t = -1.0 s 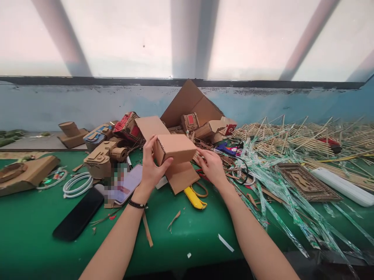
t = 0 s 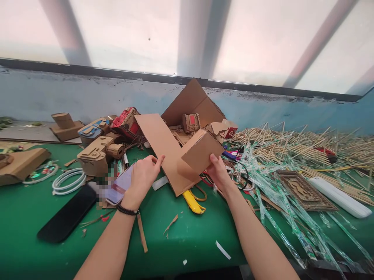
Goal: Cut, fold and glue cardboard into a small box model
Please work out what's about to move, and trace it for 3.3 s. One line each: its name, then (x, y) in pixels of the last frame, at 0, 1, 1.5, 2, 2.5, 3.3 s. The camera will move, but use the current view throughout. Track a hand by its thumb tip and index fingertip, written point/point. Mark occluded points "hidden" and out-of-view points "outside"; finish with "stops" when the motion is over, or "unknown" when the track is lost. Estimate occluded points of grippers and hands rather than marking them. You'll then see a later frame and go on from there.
small folded cardboard box: (202, 151) (180, 171) (179, 166) (182, 165) (183, 161) (182, 159)
long cardboard strip: (167, 153) (165, 129) (171, 113) (173, 95) (177, 69) (182, 71)
left hand: (163, 157)/(157, 165) (155, 146)/(152, 140) (157, 147)/(163, 145) unknown
right hand: (210, 154)/(209, 143) (187, 184)/(190, 156) (189, 178)/(192, 152) (190, 175)/(197, 152) (192, 171)/(197, 155) (190, 170)/(197, 154)

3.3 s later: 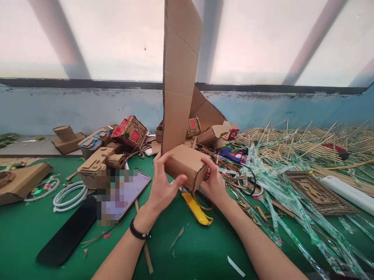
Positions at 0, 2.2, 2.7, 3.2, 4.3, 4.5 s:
small folded cardboard box: (185, 166) (190, 158) (174, 154) (129, 147) (124, 147) (134, 148)
long cardboard strip: (179, 78) (200, 125) (186, 123) (176, 113) (173, 103) (181, 111)
scissors with yellow and red handles: (203, 202) (203, 202) (203, 202) (203, 202) (213, 166) (214, 162)
left hand: (186, 176)/(170, 153) (202, 180)/(179, 146) (189, 172)/(162, 144) (120, 155)/(126, 137) (102, 154)/(125, 138) (114, 154)/(134, 140)

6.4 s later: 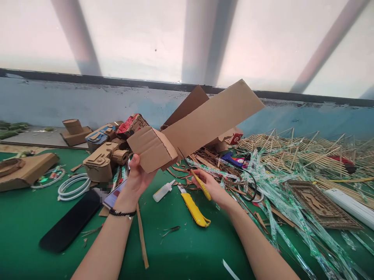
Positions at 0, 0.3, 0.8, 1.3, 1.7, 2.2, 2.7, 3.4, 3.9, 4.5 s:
small folded cardboard box: (151, 149) (154, 151) (154, 150) (154, 150) (158, 154) (158, 151) (162, 156) (164, 155) (161, 152) (150, 145)
long cardboard strip: (210, 121) (213, 122) (218, 120) (219, 120) (221, 125) (220, 127) (222, 132) (222, 132) (221, 130) (201, 118)
left hand: (139, 153)/(151, 140) (143, 154)/(153, 141) (139, 154)/(153, 140) (141, 152)/(154, 141) (145, 156)/(157, 142) (145, 153)/(158, 145) (148, 158)/(162, 145) (150, 157)/(160, 143) (151, 154)/(159, 143) (138, 148)/(152, 140)
right hand: (189, 178)/(189, 176) (189, 178)/(190, 177) (189, 177)/(193, 182) (189, 178)/(195, 184) (190, 177)/(193, 183) (188, 177)/(197, 186) (189, 176)/(197, 185) (189, 175)/(194, 184) (190, 173)/(194, 183) (195, 180)/(203, 186)

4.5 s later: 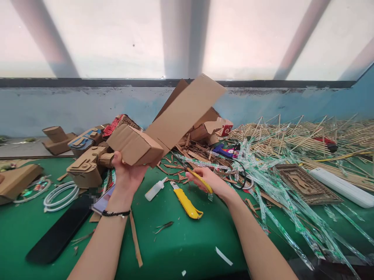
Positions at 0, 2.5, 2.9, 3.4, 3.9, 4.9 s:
small folded cardboard box: (134, 145) hidden (176, 179) stops
long cardboard strip: (183, 114) (167, 160) (86, 168) (112, 148) (115, 146) (117, 145)
scissors with yellow and red handles: (191, 170) (219, 134) (204, 158) stops
left hand: (118, 150)/(137, 141) (163, 164)/(166, 185) (157, 137)/(166, 143) (182, 135)/(185, 159) (183, 138)/(186, 164) (182, 138)/(184, 159)
right hand: (184, 176)/(194, 181) (212, 150)/(203, 156) (200, 158)/(194, 161) (196, 163)/(188, 161) (200, 164)/(188, 162) (195, 159)/(191, 167)

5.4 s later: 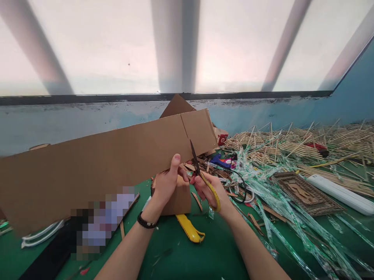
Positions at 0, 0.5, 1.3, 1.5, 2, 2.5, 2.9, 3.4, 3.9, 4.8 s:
long cardboard strip: (111, 164) (112, 163) (115, 163) (115, 160) (90, 173) (88, 182) (69, 172) (65, 161) (131, 140) (125, 141)
scissors with yellow and red handles: (200, 173) (199, 173) (201, 175) (200, 175) (198, 179) (193, 179) (189, 178) (192, 165) (201, 162) (227, 163)
small rectangular cardboard piece: hidden hidden hidden hidden hidden hidden hidden hidden (180, 160) (196, 155)
left hand: (178, 154)/(181, 176) (178, 153)/(181, 176) (183, 156)/(186, 183) (183, 156)/(185, 181) (180, 154)/(186, 174) (174, 162)/(175, 189) (169, 158)/(167, 183) (153, 148)/(154, 167) (163, 149)/(162, 158) (162, 151)/(164, 159)
right hand: (194, 176)/(192, 185) (192, 177)/(195, 188) (193, 177)/(196, 189) (193, 177)/(196, 190) (189, 179)/(193, 195) (183, 175)/(187, 189) (177, 174)/(186, 188) (188, 166)/(189, 184) (182, 174)/(192, 165) (209, 160)/(211, 156)

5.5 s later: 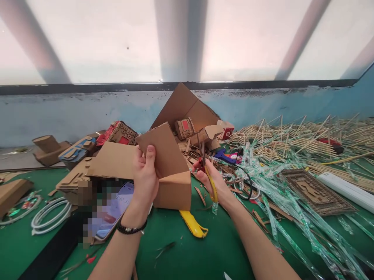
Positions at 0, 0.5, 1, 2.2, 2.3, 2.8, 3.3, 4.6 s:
scissors with yellow and red handles: (206, 170) (202, 177) (205, 174) (206, 177) (205, 176) (204, 177) (206, 177) (220, 164)
small rectangular cardboard piece: (163, 150) (171, 156) (178, 158) (180, 160) (179, 160) (178, 161) (183, 163) (182, 159)
left hand: (153, 143)/(151, 142) (165, 154)/(159, 150) (176, 157)/(168, 151) (178, 155)/(170, 148) (178, 155)/(170, 148) (177, 155)/(171, 150) (182, 157)/(176, 152) (167, 154)/(182, 150)
right hand: (195, 170)/(195, 168) (187, 180)/(195, 176) (190, 176)/(201, 176) (192, 176)/(198, 183) (192, 175)/(199, 184) (191, 175)/(199, 188) (193, 172)/(202, 188) (200, 169)/(207, 157)

